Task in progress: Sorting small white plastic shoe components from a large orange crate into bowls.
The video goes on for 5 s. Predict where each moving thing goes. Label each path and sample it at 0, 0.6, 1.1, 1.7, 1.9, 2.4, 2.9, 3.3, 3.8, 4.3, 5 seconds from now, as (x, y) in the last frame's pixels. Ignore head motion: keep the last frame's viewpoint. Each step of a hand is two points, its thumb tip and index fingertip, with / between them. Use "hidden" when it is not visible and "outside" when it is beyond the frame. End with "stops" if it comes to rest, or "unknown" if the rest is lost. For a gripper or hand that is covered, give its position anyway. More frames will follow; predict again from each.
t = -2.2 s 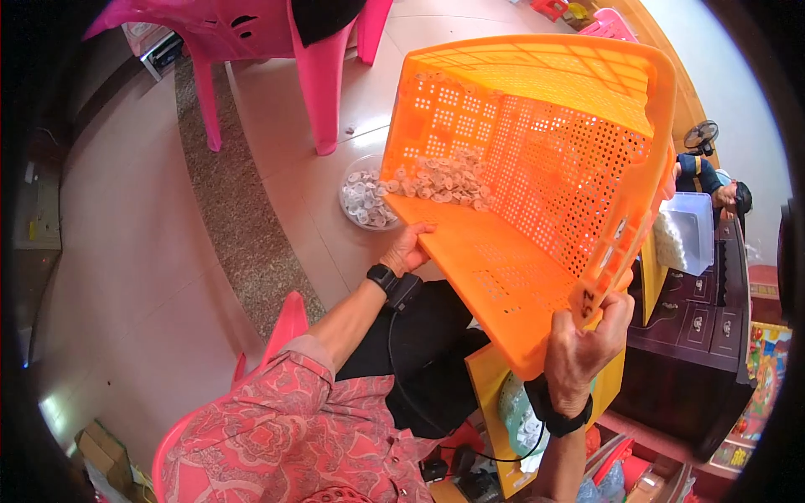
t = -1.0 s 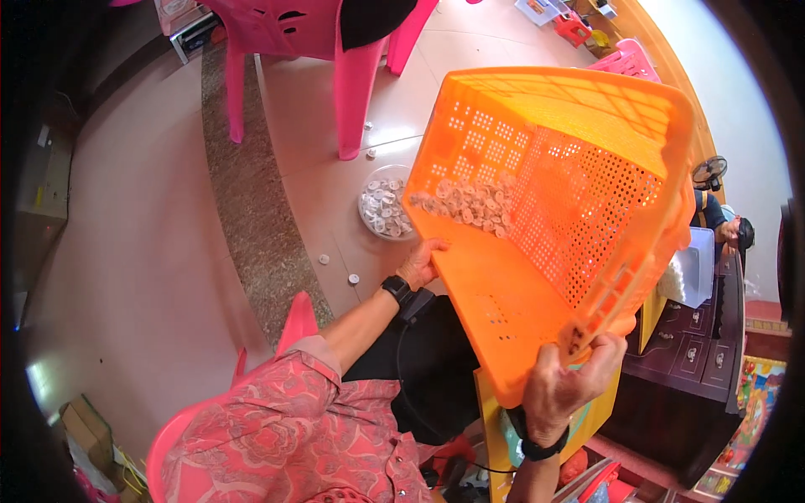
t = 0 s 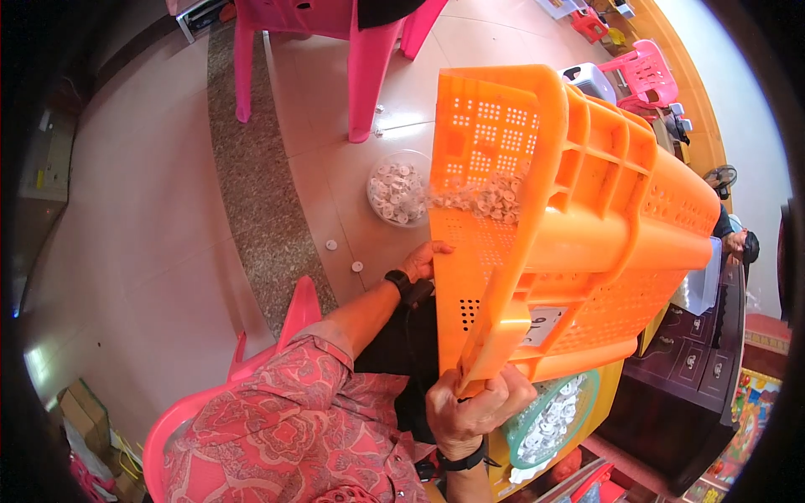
large orange plastic crate: (566, 220) (561, 221) (563, 215) (551, 230) (539, 225) (481, 230) (461, 223) (542, 194) (566, 217) (582, 212) (608, 225)
pile of small white plastic parts: (482, 200) (397, 186) (448, 193) (386, 180) stops
left hand: (450, 245)/(455, 245) (445, 240)/(457, 241) (450, 242)/(461, 244) (451, 270)/(468, 274) (450, 286)/(469, 292) (443, 342)/(450, 344) (446, 364)/(434, 338) (452, 248)/(457, 238) (462, 236)/(472, 239) (468, 257)/(459, 260) (431, 217)/(439, 211)
right hand: (475, 375)/(483, 366) (449, 379)/(457, 373) (467, 370)/(475, 365) (439, 386)/(447, 384) (413, 391)/(452, 381) (372, 416)/(404, 396) (353, 414)/(381, 397) (466, 386)/(499, 372) (608, 354)/(628, 340) (662, 349)/(679, 320) (670, 357)/(687, 317)

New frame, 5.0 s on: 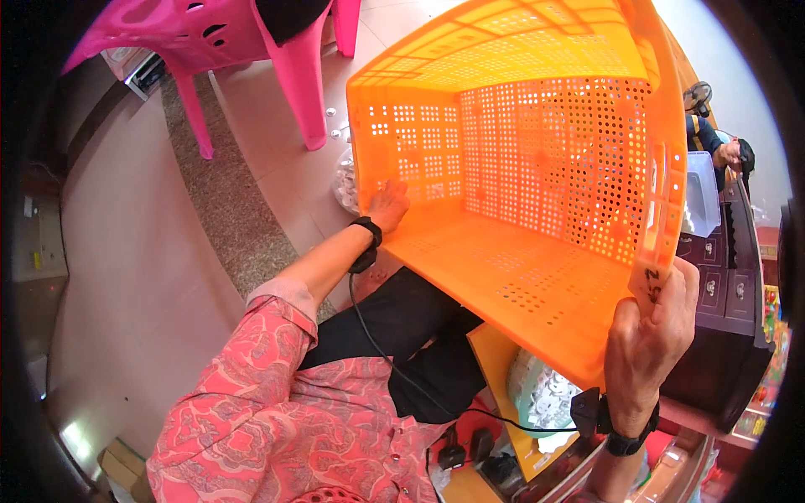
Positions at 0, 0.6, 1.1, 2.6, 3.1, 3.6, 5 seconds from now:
large orange plastic crate: (528, 176) (524, 173) (530, 163) (557, 133) (538, 142) (522, 135) (523, 167)
left hand: (394, 211)/(401, 203) (430, 206)/(436, 201) (418, 191)/(419, 190) (495, 183)/(503, 185) (506, 205)/(510, 208) (477, 184)/(477, 193) (352, 151)/(355, 153)
right hand: (646, 308)/(654, 259) (637, 304)/(639, 240) (650, 289)/(652, 230) (639, 170)/(639, 153) (585, 163)/(589, 157) (600, 148)/(603, 143) (435, 427)/(461, 408)

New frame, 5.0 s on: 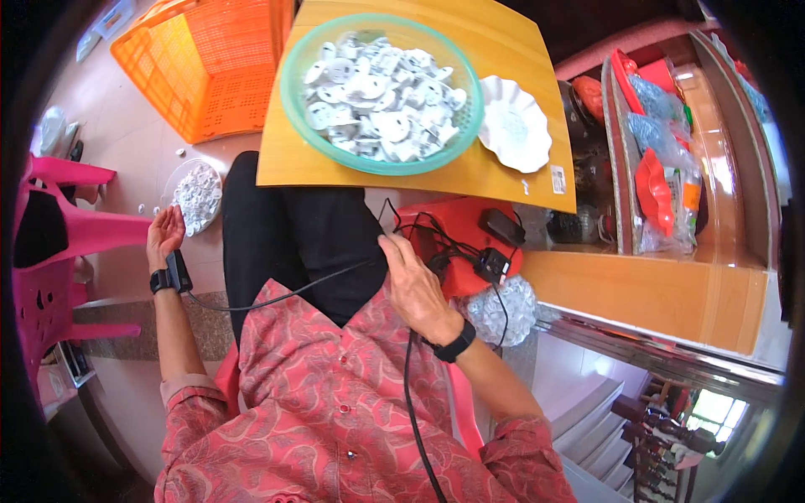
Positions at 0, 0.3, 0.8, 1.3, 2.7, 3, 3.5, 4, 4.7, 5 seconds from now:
small white plastic disc: (210, 262) (210, 262) (210, 262) (210, 262) (175, 217) hidden hidden hidden hidden hidden
left hand: (164, 210)/(169, 206) (162, 219)/(167, 217) (169, 251)/(174, 253) (246, 271)/(238, 270) (204, 212)/(199, 211) (235, 213)/(230, 210) (254, 229)/(251, 218) (248, 222)/(250, 214) (207, 233)/(196, 235) (199, 223)/(189, 223)
right hand: (400, 275)/(390, 235) (397, 266)/(387, 236) (395, 357)/(375, 351) (348, 365)/(324, 353) (332, 348)/(317, 337) (330, 345)/(317, 335) (333, 338)/(313, 327) (321, 327)/(312, 321) (321, 338)/(311, 329) (319, 335)/(309, 328)

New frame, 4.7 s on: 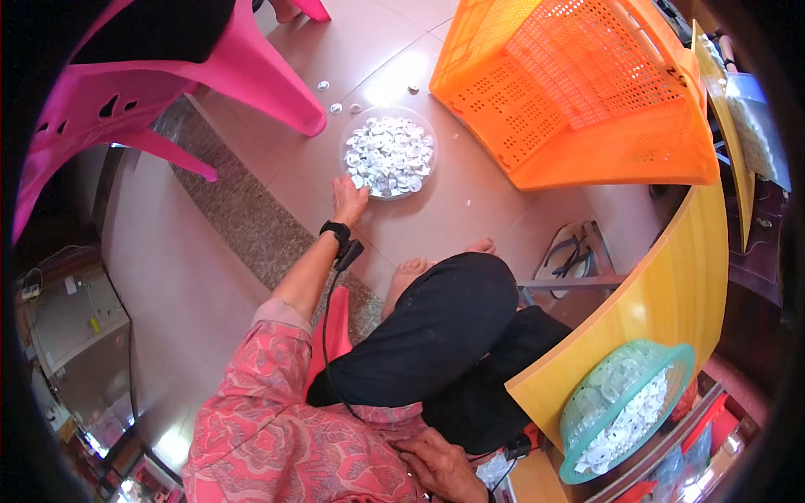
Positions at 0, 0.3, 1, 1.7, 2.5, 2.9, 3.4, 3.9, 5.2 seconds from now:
small white plastic disc: (323, 86) (323, 86) (323, 86) (323, 86) (328, 83) (338, 92) (347, 119) hidden hidden
left hand: (366, 189)/(353, 175) (368, 173)/(358, 160) (401, 163)/(405, 143) (338, 150)/(336, 153) (358, 103)/(333, 85) (360, 120)/(342, 105) (350, 135)/(347, 125) (399, 116)/(397, 111) (356, 184)/(345, 170)
right hand: (405, 459)/(403, 444) (406, 456)/(403, 443) (410, 453)/(406, 438) (410, 442)/(404, 429) (431, 415)/(429, 380) (431, 405)/(427, 380) (431, 402)/(428, 384) (437, 401)/(432, 385) (422, 443)/(417, 423)

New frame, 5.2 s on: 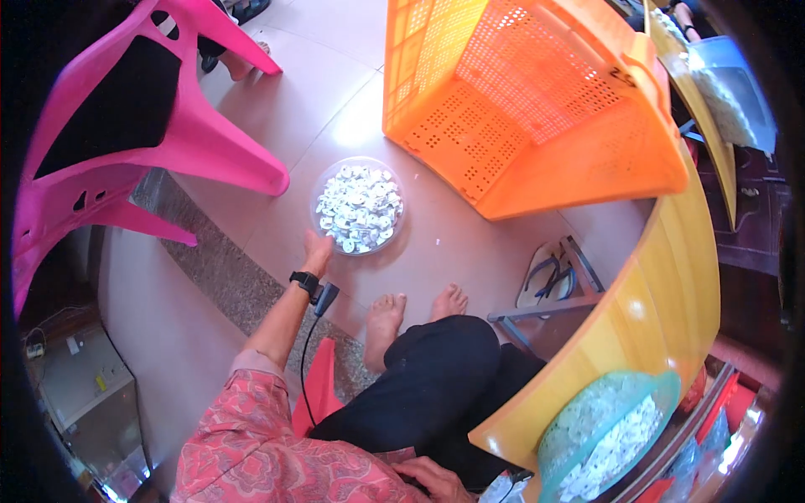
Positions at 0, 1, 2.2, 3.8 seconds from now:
clear round plastic bowl: (358, 206) (440, 249) (469, 345) (469, 345)
pile of small white plastic parts: (358, 207) (439, 250) hidden hidden
left hand: (331, 235)/(319, 222) (408, 275)/(397, 251) (524, 445)/(545, 404) (510, 470)/(531, 451)
right hand: (406, 487)/(399, 469) outside/(393, 492) unknown

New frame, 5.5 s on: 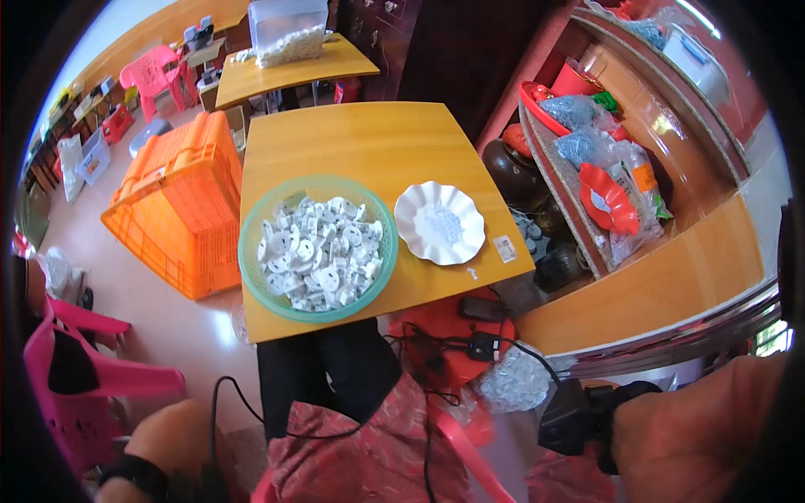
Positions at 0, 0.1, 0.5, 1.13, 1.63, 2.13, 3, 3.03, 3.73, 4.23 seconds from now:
green basket of white parts: (318, 248) (318, 248) (318, 248) (318, 248) (318, 248) (318, 248) (317, 248) (316, 247) (328, 244) (275, 241)
white scalloped dish: (439, 224) (439, 224) (439, 224) (443, 220) (462, 216) (474, 212) (471, 214) (468, 212) (431, 213) (431, 213)
right hand: (721, 427)/(742, 387) (728, 414)/(748, 371) (687, 299)/(702, 252) (435, 266)/(440, 257) (462, 254)/(461, 256) (477, 250)/(478, 250) (465, 260)/(468, 257) (462, 257)/(465, 253) (339, 240)/(327, 211) (292, 246)/(288, 214)

